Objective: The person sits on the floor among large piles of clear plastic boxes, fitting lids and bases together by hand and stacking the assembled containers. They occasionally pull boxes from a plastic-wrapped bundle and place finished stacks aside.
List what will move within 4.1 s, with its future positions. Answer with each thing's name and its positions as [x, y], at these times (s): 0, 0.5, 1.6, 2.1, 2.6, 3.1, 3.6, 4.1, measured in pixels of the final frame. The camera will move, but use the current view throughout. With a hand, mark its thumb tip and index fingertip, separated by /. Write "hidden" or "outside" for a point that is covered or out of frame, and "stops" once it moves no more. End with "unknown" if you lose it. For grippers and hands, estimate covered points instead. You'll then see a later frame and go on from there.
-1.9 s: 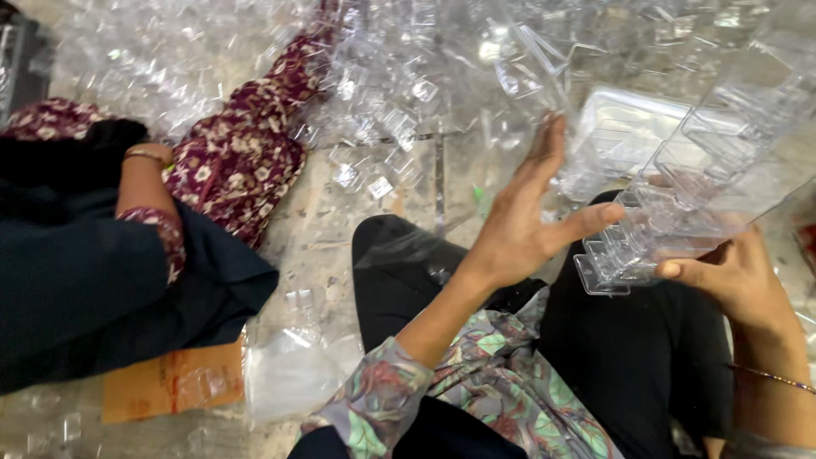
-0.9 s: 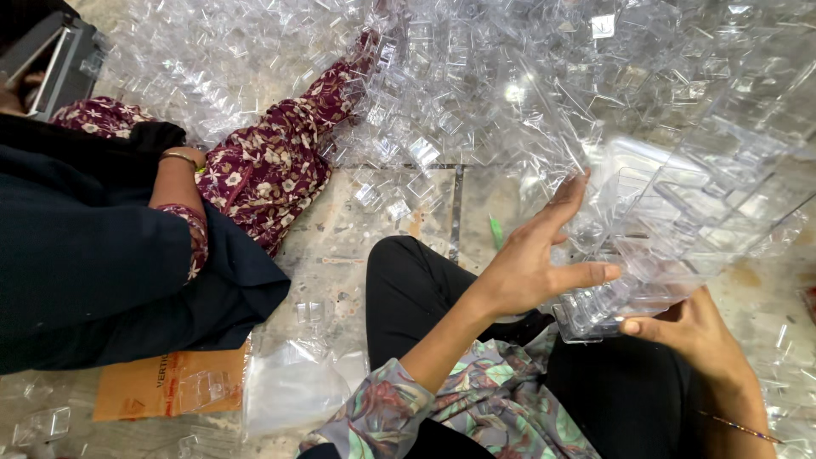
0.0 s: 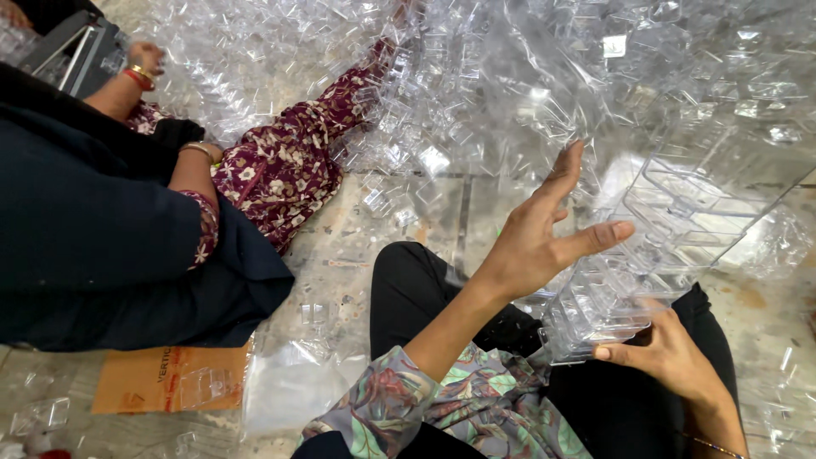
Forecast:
stack of nested clear plastic boxes: [644, 261] [635, 267] [604, 272] [469, 297] [451, 319] [444, 304] [471, 302] [496, 300]
long clear plastic bag: [548, 140] [549, 155] [510, 176] [459, 256] [477, 299] [484, 300] [473, 308] [459, 279]
small clear plastic box: hidden hidden hidden hidden [517, 198] [526, 213] [567, 231] [562, 198]
left hand: [630, 232]/[575, 142] [632, 241]/[578, 148] [567, 257]/[531, 170] [481, 358]/[470, 312] [470, 359]/[464, 325] [472, 358]/[469, 329] [479, 356]/[475, 313] [479, 358]/[477, 310]
right hand: [600, 351]/[599, 307] [601, 355]/[602, 314] [580, 363]/[579, 331] [477, 354]/[473, 316] [516, 203]/[524, 170] [551, 202]/[547, 206] [604, 228]/[557, 192] [581, 229]/[568, 169]

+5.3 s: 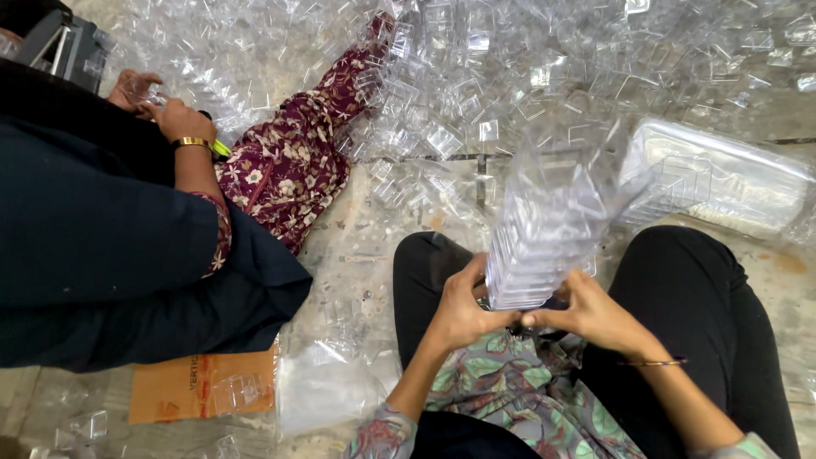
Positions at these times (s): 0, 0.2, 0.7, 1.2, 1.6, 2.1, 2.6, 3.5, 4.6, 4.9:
stack of nested clear plastic boxes: [546, 236] [558, 204] [564, 225] [507, 232] [530, 261] [519, 267] [521, 271] [518, 260] [522, 330] [537, 320]
long clear plastic bag: [465, 255] [466, 243] [442, 239] [449, 224] [435, 191] [415, 204] [471, 206] [489, 211] [546, 339] [595, 341]
left hand: [517, 314]/[504, 259] [494, 292]/[496, 241] [429, 249]/[447, 209] [482, 276]/[497, 248] [386, 214]/[403, 137] [482, 294]/[536, 240] [559, 359]/[580, 298] [510, 295]/[575, 276] outside outside
right hand: [527, 321]/[529, 281] [541, 305]/[543, 264] [563, 336]/[560, 283] [556, 341]/[546, 288] [567, 336]/[571, 274] [558, 338]/[565, 274] [587, 320]/[567, 331] [584, 315]/[565, 282] [604, 359]/[576, 332] [614, 368]/[588, 340]

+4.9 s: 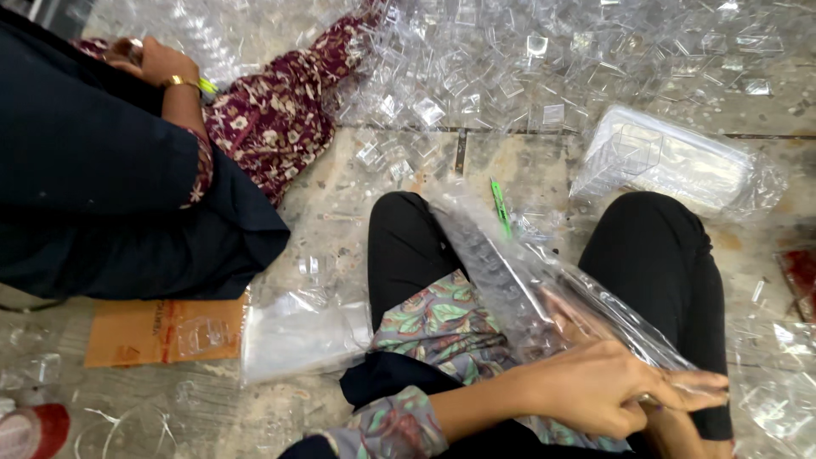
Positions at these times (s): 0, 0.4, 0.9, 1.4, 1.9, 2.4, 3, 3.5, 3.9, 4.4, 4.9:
stack of nested clear plastic boxes: [504, 287] [512, 299] [504, 289] [523, 243] stops
long clear plastic bag: [555, 300] [559, 304] [539, 328] [529, 236] stops
second stack of nested clear plastic boxes: [616, 166] [616, 166] [616, 166] [616, 166] [616, 166] [711, 211] [693, 159] [683, 145] [674, 145] [680, 129] [661, 164]
small clear plastic box: [535, 229] [535, 229] [535, 229] [535, 229] [577, 224] outside hidden hidden hidden hidden hidden
left hand: [623, 414]/[713, 400] [671, 447]/[718, 439] [619, 320]/[632, 327] [606, 178]/[585, 195] [604, 156]/[608, 170] [639, 238]/[652, 166] [651, 224]/[655, 177] [643, 223]/[668, 140] [649, 226]/[676, 146] [636, 216]/[662, 158] [644, 182]/[637, 179]
right hand: [571, 332]/[550, 310] [579, 350]/[561, 328] [556, 399]/[537, 372] [627, 260]/[636, 214] [580, 263]/[592, 208] outside [699, 191]/[783, 132] [697, 190]/[726, 162] [702, 178]/[712, 157] [688, 181]/[695, 162] [673, 206]/[674, 189]

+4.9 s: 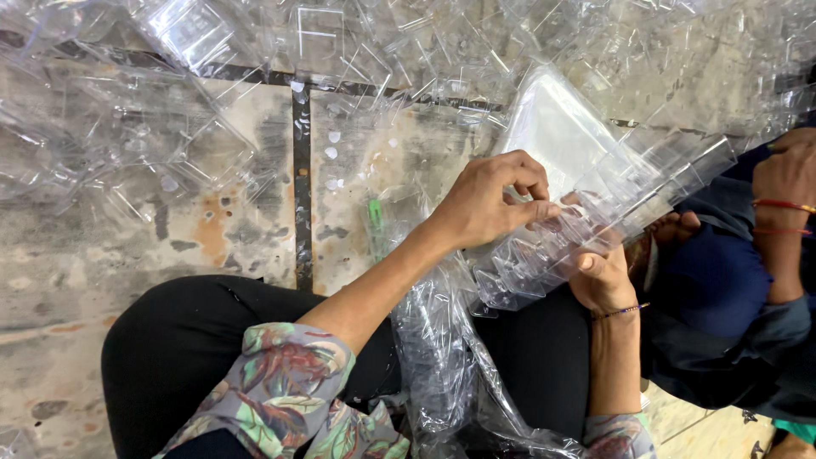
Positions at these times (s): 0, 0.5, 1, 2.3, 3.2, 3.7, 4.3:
second stack of nested clear plastic boxes: [599, 227] [589, 229] [610, 208] [496, 22] [487, 32] [488, 31] [458, 14]
left hand: [557, 214]/[546, 198] [551, 216]/[604, 153] [518, 293]/[538, 181] [442, 97]/outside [446, 96]/outside [441, 94]/outside [431, 100]/outside
right hand: [582, 260]/[568, 199] [577, 261]/[570, 197] [577, 256]/[571, 194] [456, 102]/[479, 60] [502, 143]/[497, 85] [510, 163]/[558, 113] [435, 176]/[441, 128]

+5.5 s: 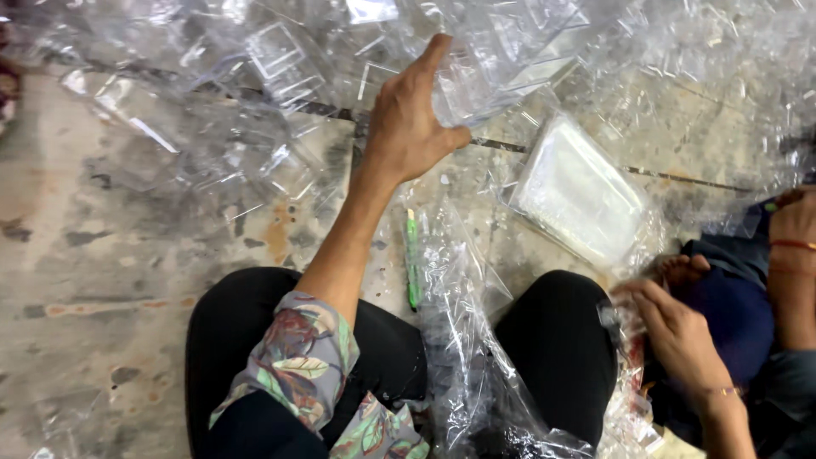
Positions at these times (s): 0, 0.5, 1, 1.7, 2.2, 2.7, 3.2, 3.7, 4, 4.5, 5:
stack of nested clear plastic boxes: [459, 338] [459, 338] [459, 338] [459, 338] [459, 338] [459, 338] [459, 338] [455, 345] [561, 371] [521, 362] [443, 379]
long clear plastic bag: [474, 338] [474, 338] [474, 338] [474, 338] [474, 338] [474, 338] [490, 387] [450, 331] [563, 356] [567, 375] [473, 346]
second stack of nested clear plastic boxes: [510, 64] [525, 65] [532, 60] [536, 108] [619, 177] [683, 291] [611, 416] [606, 406] [569, 395] [604, 441] [488, 337]
small clear plastic box: [625, 312] [577, 189] [595, 128] [716, 174] [746, 176] hidden hidden hidden hidden hidden hidden
left hand: [465, 134]/[439, 30] [463, 133]/[441, 33] [469, 131]/[450, 33] [465, 171]/[460, 80] [466, 208]/[492, 132] [522, 293]/[555, 213] [525, 449]/[527, 412] [469, 322]/[510, 302] [571, 387]/[668, 345] [578, 420]/[687, 376] outside
right hand: [639, 304]/[624, 295] [571, 200]/[569, 170] [562, 151]/[609, 96] [672, 195]/[753, 134] [676, 232]/[768, 95] [509, 303]/[538, 265] [557, 355]/[564, 319] [539, 402]/[557, 359] [545, 441]/[558, 388] outside/[618, 422] [532, 403]/[539, 375]

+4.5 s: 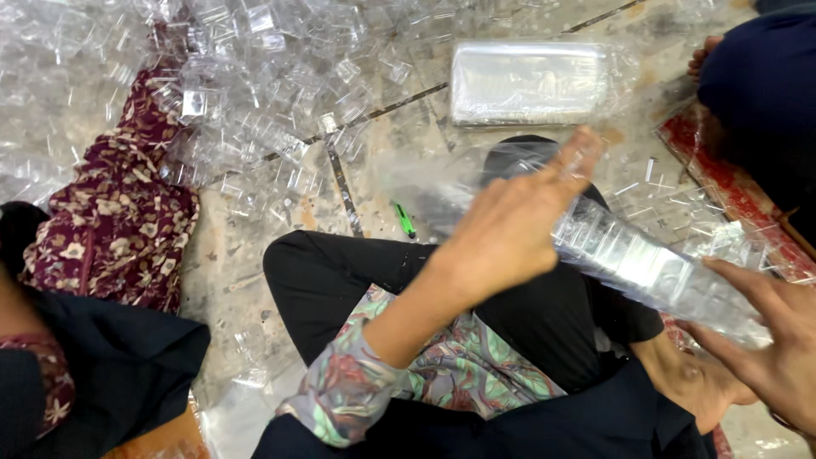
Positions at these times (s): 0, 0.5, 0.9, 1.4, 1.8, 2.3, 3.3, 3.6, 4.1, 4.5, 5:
stack of nested clear plastic boxes: [478, 217] [478, 282] [467, 268] [488, 278] stops
long clear plastic bag: [510, 204] [528, 261] [512, 249] [511, 250] [488, 255] stops
second stack of nested clear plastic boxes: [644, 265] [538, 247] [516, 248] stops
small clear plastic box: hidden hidden hidden hidden [227, 208] [436, 144] hidden hidden [415, 90] [409, 76] [428, 89]
left hand: [531, 232]/[594, 137] [631, 370]/[688, 308] [617, 340]/[675, 292] [628, 299]/[635, 245] [254, 179]/[203, 194] [436, 131]/[409, 131] unknown
right hand: [686, 327]/[709, 256] [650, 302]/[650, 272] [584, 286]/[588, 258] [552, 183]/[542, 147] [468, 254]/[446, 231] [462, 248]/[446, 228] unknown

